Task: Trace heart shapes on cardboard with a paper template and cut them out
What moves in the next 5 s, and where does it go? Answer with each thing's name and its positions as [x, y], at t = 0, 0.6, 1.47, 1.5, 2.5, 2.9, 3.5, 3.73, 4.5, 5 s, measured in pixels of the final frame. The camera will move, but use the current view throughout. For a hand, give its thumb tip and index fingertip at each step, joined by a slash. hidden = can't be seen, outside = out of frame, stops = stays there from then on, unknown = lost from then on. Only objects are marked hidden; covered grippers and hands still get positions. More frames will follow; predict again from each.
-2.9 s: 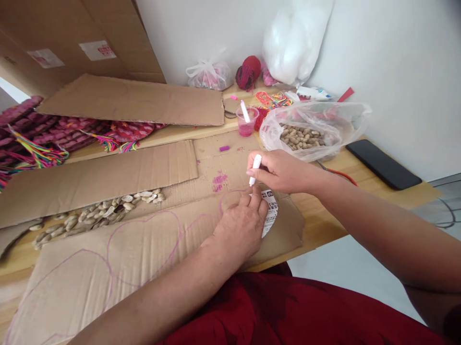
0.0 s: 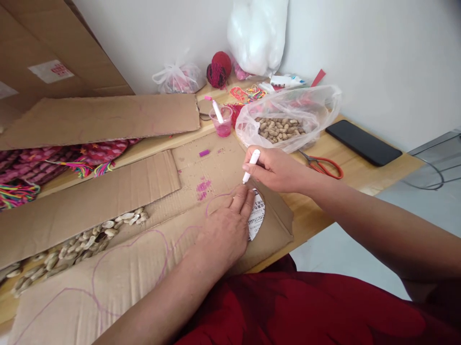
white marker pen: [251, 166] [252, 165] [267, 170] [267, 170] [277, 181] [276, 179] [286, 199] [284, 201] [284, 198] [280, 192]
right hand: [244, 166]/[251, 169] [246, 166]/[253, 171] [258, 169]/[267, 175] [259, 169]/[267, 175] [266, 179]/[276, 187] [266, 177]/[274, 185] [275, 196]/[284, 206] [274, 197]/[283, 206] [273, 195]/[281, 204] [270, 189]/[279, 198]

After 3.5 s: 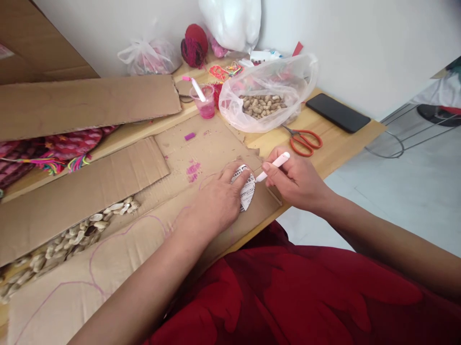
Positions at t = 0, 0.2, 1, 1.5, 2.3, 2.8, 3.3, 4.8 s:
white marker pen: [273, 167] [272, 168] [271, 166] [267, 161] [271, 190] [268, 197] [267, 200] [263, 208]
left hand: [235, 190]/[249, 172] [235, 190]/[249, 171] [235, 189]/[250, 171] [233, 190]/[249, 170] [240, 194]/[249, 172] [239, 194]/[249, 173] [239, 195]/[249, 173] [242, 199]/[249, 171]
right hand: [263, 165]/[272, 174] [262, 166]/[271, 174] [261, 165]/[269, 172] [258, 160]/[267, 167] [261, 187]/[266, 197] [258, 194]/[265, 202] [257, 199]/[264, 206] [253, 205]/[260, 212]

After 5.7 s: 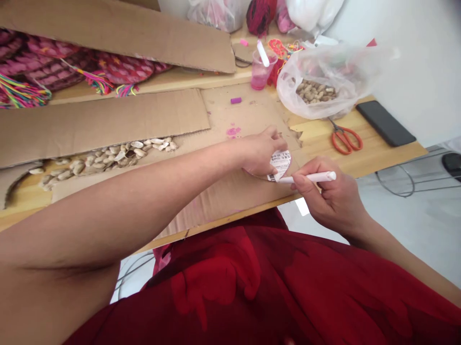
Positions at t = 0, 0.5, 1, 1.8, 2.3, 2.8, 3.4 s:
white marker pen: [307, 178] [294, 176] [289, 178] [288, 178] [272, 173] [264, 177] [273, 184]
heart template with printed label: [276, 162] [275, 161] [274, 160] [274, 159] [270, 154] [271, 154] [273, 157]
right hand: [294, 175]/[297, 181] [283, 176]/[287, 182] [279, 180]/[282, 184] [278, 178]/[281, 183] [261, 172]/[264, 177] [252, 178]/[257, 181] [263, 188]/[264, 187]

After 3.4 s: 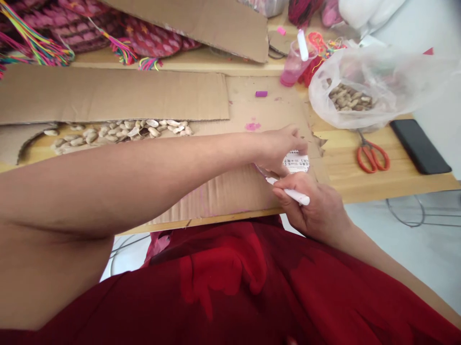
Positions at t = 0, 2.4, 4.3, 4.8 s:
white marker pen: [288, 191] [293, 178] [359, 163] [322, 144]
heart template with printed label: [290, 162] [285, 159] [283, 161] [280, 162]
right hand: [276, 193]/[277, 192] [281, 178]/[285, 184] [339, 172]/[339, 161] [292, 165]/[305, 147]

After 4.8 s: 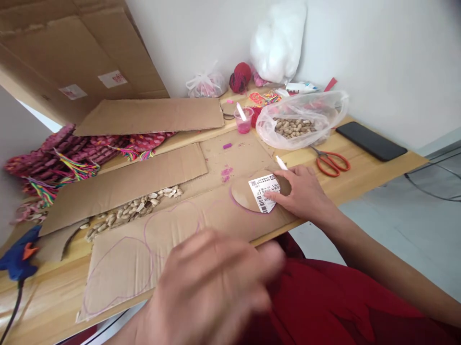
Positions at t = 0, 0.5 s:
left hand: [240, 268]/[256, 233] [235, 232]/[233, 198]

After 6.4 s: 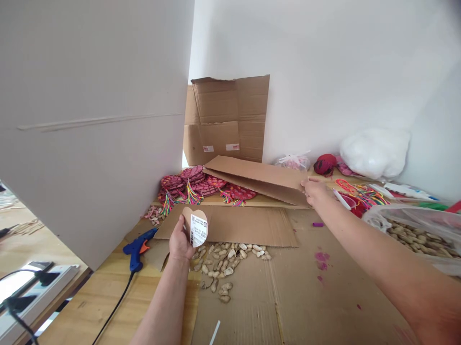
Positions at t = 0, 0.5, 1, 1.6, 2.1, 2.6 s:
white marker pen: hidden [321, 185] [297, 191] [303, 200] [302, 216] [283, 220]
heart template with printed label: [194, 226] [194, 227] [193, 227] [172, 220] [173, 222] [175, 223]
left hand: [185, 218]/[190, 209] [183, 218]/[188, 209] [182, 217]/[188, 208] [153, 224]/[157, 217] unknown

